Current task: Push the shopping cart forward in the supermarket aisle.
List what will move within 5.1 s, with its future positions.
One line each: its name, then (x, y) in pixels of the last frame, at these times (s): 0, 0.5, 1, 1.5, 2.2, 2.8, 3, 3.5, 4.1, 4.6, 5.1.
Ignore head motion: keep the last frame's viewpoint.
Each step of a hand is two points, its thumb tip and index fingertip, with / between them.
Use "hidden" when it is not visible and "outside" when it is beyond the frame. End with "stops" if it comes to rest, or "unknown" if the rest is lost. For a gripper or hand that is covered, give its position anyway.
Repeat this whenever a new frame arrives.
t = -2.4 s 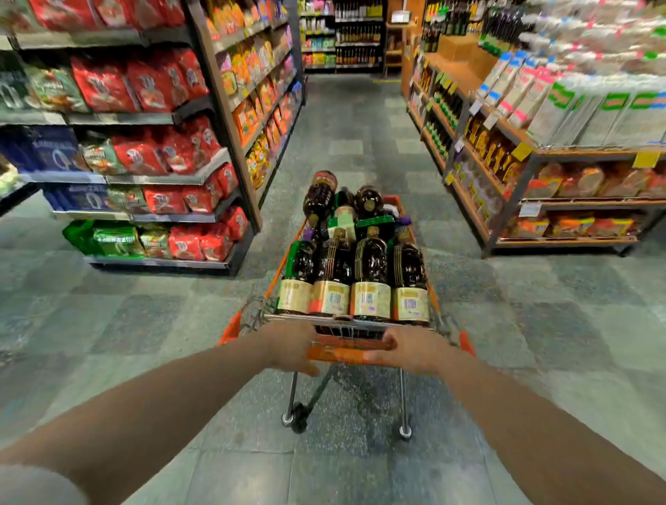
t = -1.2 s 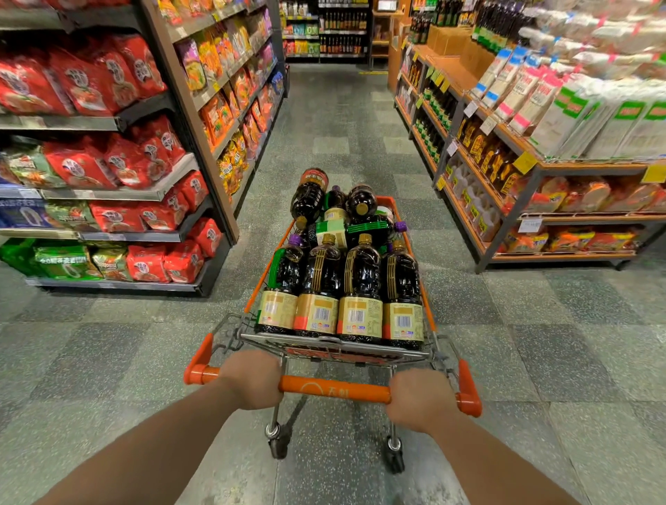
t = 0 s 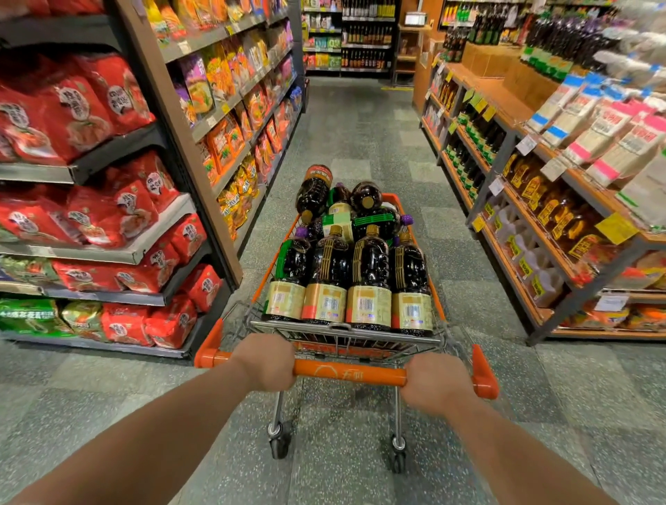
orange-trimmed shopping cart: (347, 318) (341, 270) (342, 234) (350, 205) (357, 166) (356, 143) (354, 137) (352, 127) (347, 116) (342, 113) (342, 110)
left hand: (288, 370)/(278, 372) (287, 273)/(278, 272) (290, 212)/(283, 212) (308, 169)/(304, 172) (330, 127)/(327, 129) (335, 103)/(332, 106) (335, 97)/(332, 100) (334, 88)/(331, 91) (330, 78)/(327, 81) (327, 77)/(324, 76) (333, 71)/(325, 75)
right hand: (411, 386)/(419, 389) (376, 282)/(382, 286) (361, 223)/(366, 226) (367, 177)/(371, 179) (376, 129)/(379, 127) (374, 104)/(376, 107) (373, 98)/(375, 101) (368, 88)/(370, 90) (361, 78)/(363, 80) (357, 76)/(359, 77) (352, 76)/(354, 75)

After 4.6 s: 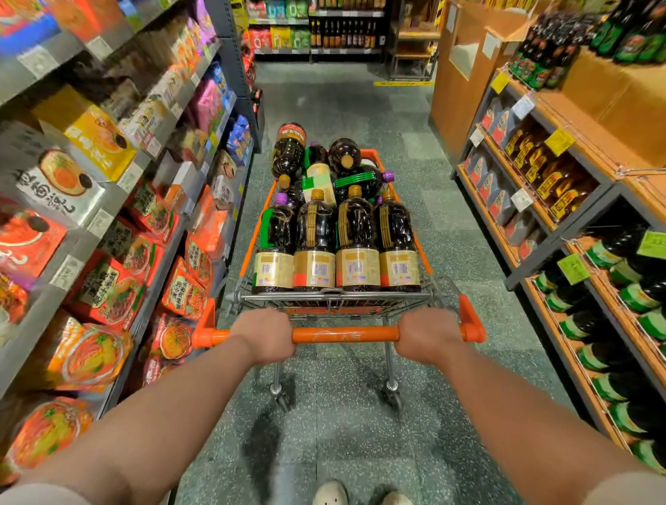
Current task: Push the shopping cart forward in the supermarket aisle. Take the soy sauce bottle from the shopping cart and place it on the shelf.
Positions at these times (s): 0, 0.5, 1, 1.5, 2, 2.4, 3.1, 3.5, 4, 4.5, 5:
orange-trimmed shopping cart: (335, 277) (333, 270) (334, 251) stops
left hand: (287, 340)/(274, 344) (309, 332)/(279, 329) (383, 268)/(369, 256) (531, 191)/(511, 185) (519, 112)/(473, 98) (468, 76)/(433, 70) (404, 45)/(366, 41) (368, 67)/(335, 69) (320, 84)/(297, 95) (296, 80)/(301, 98) (285, 107)/(301, 123)
right hand: (406, 336)/(412, 342) (387, 336)/(392, 324) (429, 278)/(435, 267) (575, 218)/(568, 204) (552, 141)/(534, 129) (490, 87)/(475, 78) (414, 47)/(392, 45) (370, 56)/(341, 55) (317, 75)/(293, 83) (284, 85)/(270, 100) (271, 123)/(262, 134)

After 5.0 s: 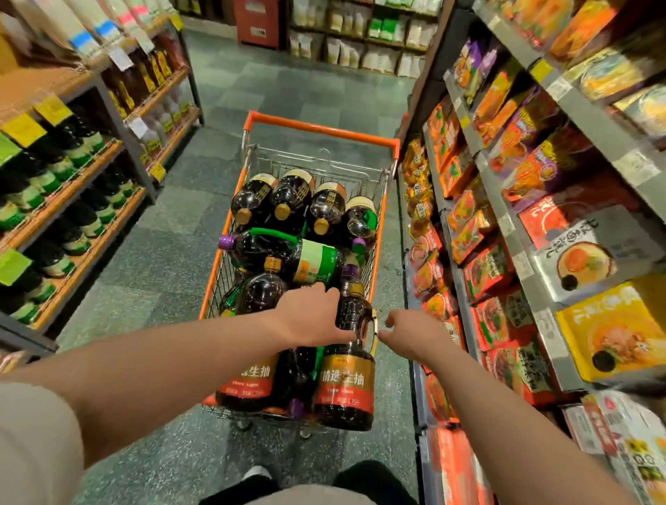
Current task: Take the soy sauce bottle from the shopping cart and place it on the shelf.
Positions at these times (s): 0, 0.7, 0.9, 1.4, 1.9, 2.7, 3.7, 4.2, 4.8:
soy sauce bottle with red-gold label: (349, 359) (345, 374) (344, 372) (368, 379) (326, 402) outside outside outside outside
left hand: (355, 334)/(329, 298) (367, 322)/(342, 305) (365, 321)/(342, 303) (369, 342)/(317, 308) (294, 371)/(241, 370) outside outside outside outside
right hand: (379, 327)/(390, 325) (368, 316)/(383, 318) (369, 318)/(382, 318) (367, 327)/(381, 322) (307, 356)/(326, 340) outside outside (19, 44)/(19, 43) outside

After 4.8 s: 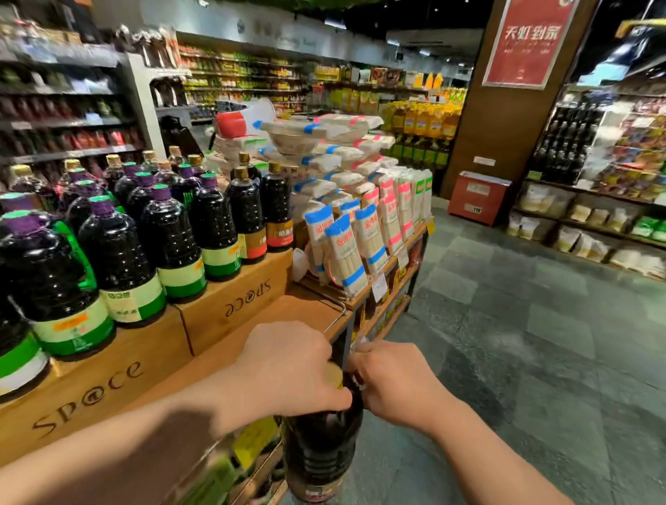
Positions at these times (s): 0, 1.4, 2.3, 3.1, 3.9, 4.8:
soy sauce bottle with red-gold label: (323, 437) (298, 267) stops
left hand: (355, 389)/(306, 372) (304, 235)/(289, 235) (290, 222)/(271, 223) outside unknown
right hand: (357, 382)/(352, 380) (307, 235)/(307, 235) (283, 208)/(279, 209) outside unknown

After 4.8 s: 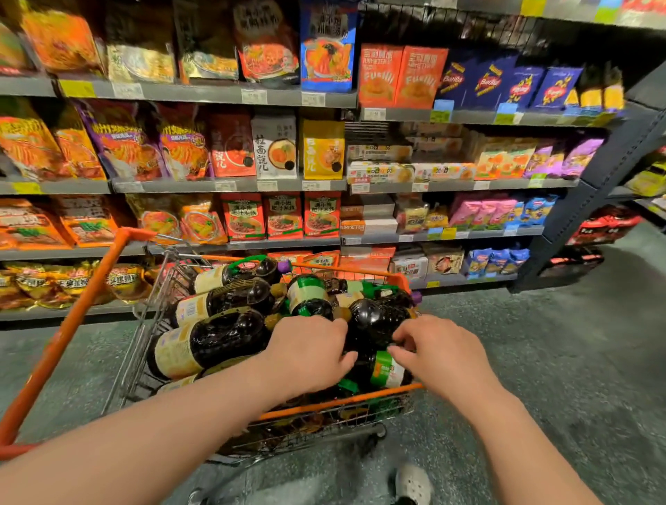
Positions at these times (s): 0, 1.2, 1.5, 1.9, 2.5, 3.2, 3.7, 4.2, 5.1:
soy sauce bottle with red-gold label: (380, 325) (390, 329) (393, 326) (404, 321) (448, 310) outside hidden hidden hidden
left hand: (360, 342)/(334, 328) (340, 321)/(332, 314) (347, 322)/(338, 310) (377, 300)/(359, 302) (453, 266)/(431, 271) unknown
right hand: (385, 341)/(388, 330) (365, 300)/(359, 305) (369, 299)/(367, 300) (394, 297)/(394, 294) (438, 277)/(436, 271) outside unknown

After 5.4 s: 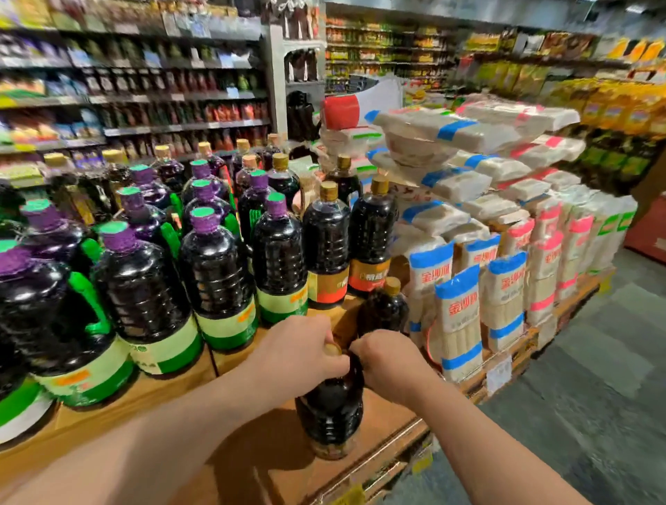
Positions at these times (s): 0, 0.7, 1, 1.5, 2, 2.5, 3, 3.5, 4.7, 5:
soy sauce bottle with red-gold label: (331, 404) (336, 361) (341, 362) (341, 359) (345, 337) (345, 337) hidden hidden hidden hidden
left hand: (352, 351)/(330, 339) (351, 302)/(336, 298) (355, 301)/(336, 293) (360, 306)/(338, 288) (374, 393)/(364, 371) outside unknown
right hand: (351, 361)/(358, 366) (369, 310)/(368, 313) (368, 300)/(372, 307) (361, 293)/(358, 293) (375, 375)/(373, 371) outside unknown

